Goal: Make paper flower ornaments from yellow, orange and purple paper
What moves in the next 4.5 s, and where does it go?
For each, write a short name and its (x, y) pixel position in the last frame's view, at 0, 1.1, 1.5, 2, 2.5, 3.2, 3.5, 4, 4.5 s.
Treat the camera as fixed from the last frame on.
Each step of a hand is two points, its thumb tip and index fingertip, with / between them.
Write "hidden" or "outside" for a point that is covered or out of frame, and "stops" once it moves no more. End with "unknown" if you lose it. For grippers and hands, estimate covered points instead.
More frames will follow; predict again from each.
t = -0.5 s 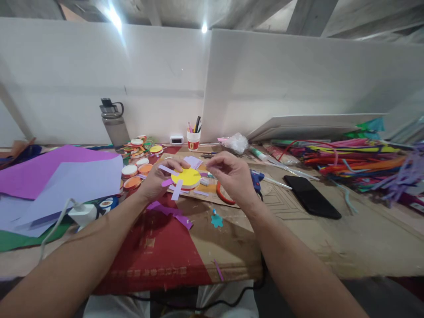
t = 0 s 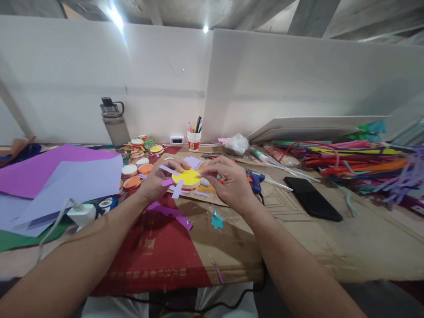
yellow paper flower with purple strip petals: (187, 178) (186, 163) (189, 166) (189, 167) (188, 166) (190, 166) (193, 168) (197, 171) (195, 181)
left hand: (184, 181)/(181, 173) (186, 171)/(184, 165) (188, 173)/(185, 167) (189, 174)/(185, 168) (188, 174)/(184, 167) (189, 174)/(186, 168) (192, 177)/(189, 171) (195, 181)/(194, 175) (190, 173)/(189, 167)
right hand: (205, 174)/(200, 175) (201, 174)/(198, 162) (207, 166)/(203, 169) (206, 167)/(205, 170) (209, 160)/(203, 166) (206, 162)/(203, 166) (197, 174)/(201, 165) (198, 176)/(204, 162) (197, 184)/(203, 161)

